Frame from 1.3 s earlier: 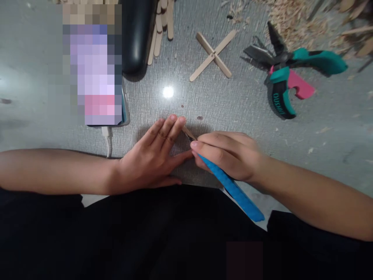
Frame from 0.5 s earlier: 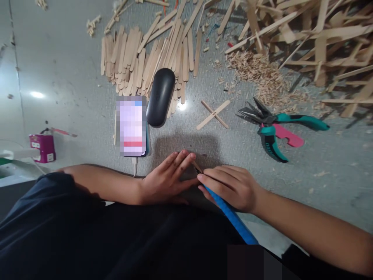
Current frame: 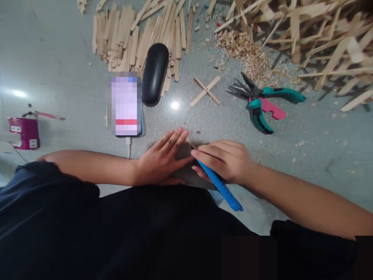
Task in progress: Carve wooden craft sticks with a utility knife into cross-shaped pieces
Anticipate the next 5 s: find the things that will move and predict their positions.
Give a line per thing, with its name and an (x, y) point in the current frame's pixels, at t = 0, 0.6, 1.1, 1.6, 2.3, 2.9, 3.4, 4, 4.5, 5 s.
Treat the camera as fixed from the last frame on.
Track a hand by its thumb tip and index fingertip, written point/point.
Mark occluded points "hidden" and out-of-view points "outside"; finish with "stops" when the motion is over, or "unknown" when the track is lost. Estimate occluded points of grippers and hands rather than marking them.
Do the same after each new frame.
blue utility knife: (214, 179) (214, 183) (218, 182) (216, 181) (222, 181) (221, 180) (221, 181) (223, 181) stops
right hand: (193, 164)/(192, 155) (195, 161)/(192, 155) (195, 160)/(193, 154) (197, 157)/(191, 156) (199, 161)/(192, 158) (200, 157)/(193, 153) stops

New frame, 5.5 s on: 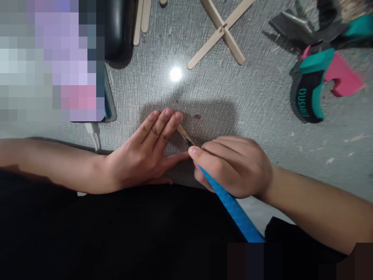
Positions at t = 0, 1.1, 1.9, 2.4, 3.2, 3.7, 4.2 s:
blue utility knife: (226, 198) (223, 198) (237, 198) (238, 198) (250, 198) stops
wooden craft stick: (184, 133) (183, 135) (181, 140) stops
left hand: (176, 175)/(201, 142) (179, 152)/(195, 117) (176, 153)/(200, 122) (176, 152)/(200, 121) (180, 160)/(202, 119) stops

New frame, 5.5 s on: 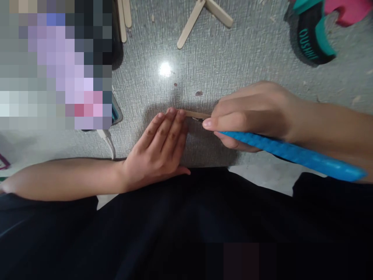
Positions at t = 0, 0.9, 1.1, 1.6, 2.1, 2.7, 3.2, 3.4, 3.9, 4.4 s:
blue utility knife: (274, 148) (283, 143) (286, 139) (291, 136) (293, 135) (293, 135) (272, 151) (271, 151) (268, 150) (276, 145)
wooden craft stick: (194, 114) (196, 116) (197, 116) (197, 116) (197, 115) (197, 116) (192, 116) (191, 115) (186, 122) (187, 127)
left hand: (195, 170)/(191, 122) (182, 150)/(193, 127) (182, 148)/(192, 127) (182, 148)/(193, 132) (183, 149)/(192, 132) (182, 148)/(191, 132) (183, 154)/(183, 132) (195, 164)/(181, 135) (196, 164)/(183, 150) (189, 156)/(187, 135)
right hand: (210, 128)/(235, 143) (218, 128)/(206, 133) (219, 129)/(208, 132) (219, 129)/(207, 132) (220, 129)/(210, 133) (221, 130)/(211, 134) (216, 133)/(201, 135) (214, 133)/(199, 133) (214, 135)/(198, 135) (213, 133)/(207, 144)

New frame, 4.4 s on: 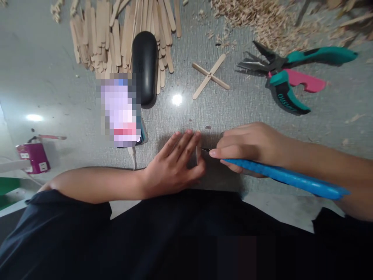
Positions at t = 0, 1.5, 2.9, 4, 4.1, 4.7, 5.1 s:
blue utility knife: (274, 173) (278, 176) hidden (311, 69) (291, 87) (241, 131) (238, 134)
wooden craft stick: (199, 151) (199, 150) hidden (206, 157) (203, 140) (203, 131) (200, 133)
left hand: (201, 177)/(199, 158) (201, 178)/(198, 162) (194, 153)/(185, 150) (192, 163)/(193, 165) (203, 154)/(193, 162) (211, 143)/(191, 143) (209, 141)/(193, 143)
right hand: (222, 159)/(217, 167) (224, 159)/(209, 158) unknown

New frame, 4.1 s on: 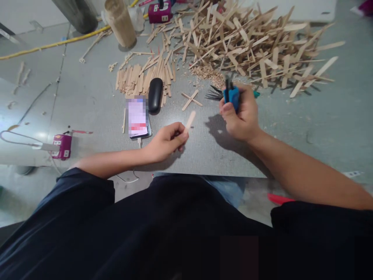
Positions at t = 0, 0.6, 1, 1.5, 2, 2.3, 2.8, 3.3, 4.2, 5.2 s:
blue utility knife: (225, 100) (211, 126) (210, 129) (210, 131) (209, 130) (209, 130) (209, 129) (208, 128) (209, 130) (206, 133)
left hand: (189, 136)/(183, 141) (191, 124)/(183, 133) (190, 124)/(183, 133) (190, 123)/(184, 133) (191, 123)/(183, 132) (190, 123)/(182, 132) (191, 122)/(182, 131) (190, 122)/(182, 131) (191, 123)/(186, 133) (193, 125)/(185, 137)

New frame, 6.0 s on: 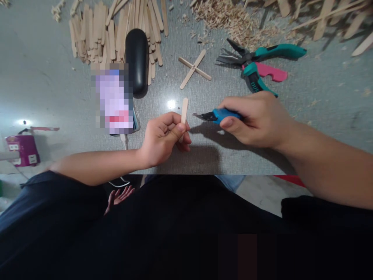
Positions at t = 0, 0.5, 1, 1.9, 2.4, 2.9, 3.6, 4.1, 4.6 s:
blue utility knife: (224, 117) (219, 121) (219, 128) (229, 125) (220, 122) (219, 127) (216, 127) (217, 126) (229, 115)
wooden craft stick: (184, 121) (185, 122) (187, 129) (182, 122) (185, 121) (186, 126) (189, 126) (187, 126) (186, 122)
left hand: (197, 120)/(184, 130) (197, 123)/(185, 132) (202, 135)/(186, 142) (195, 125)/(185, 134) (194, 123)/(187, 133) (204, 133)/(186, 139) (202, 131)/(188, 137) (203, 131)/(186, 139) (199, 125)/(185, 133)
right hand: (215, 125)/(224, 125) (210, 130)/(219, 126) (210, 137)/(220, 131) (225, 131)/(235, 138) (207, 133)/(216, 126) (209, 134)/(212, 129) (207, 137)/(212, 130) (205, 138)/(207, 127) (203, 132)/(216, 110)

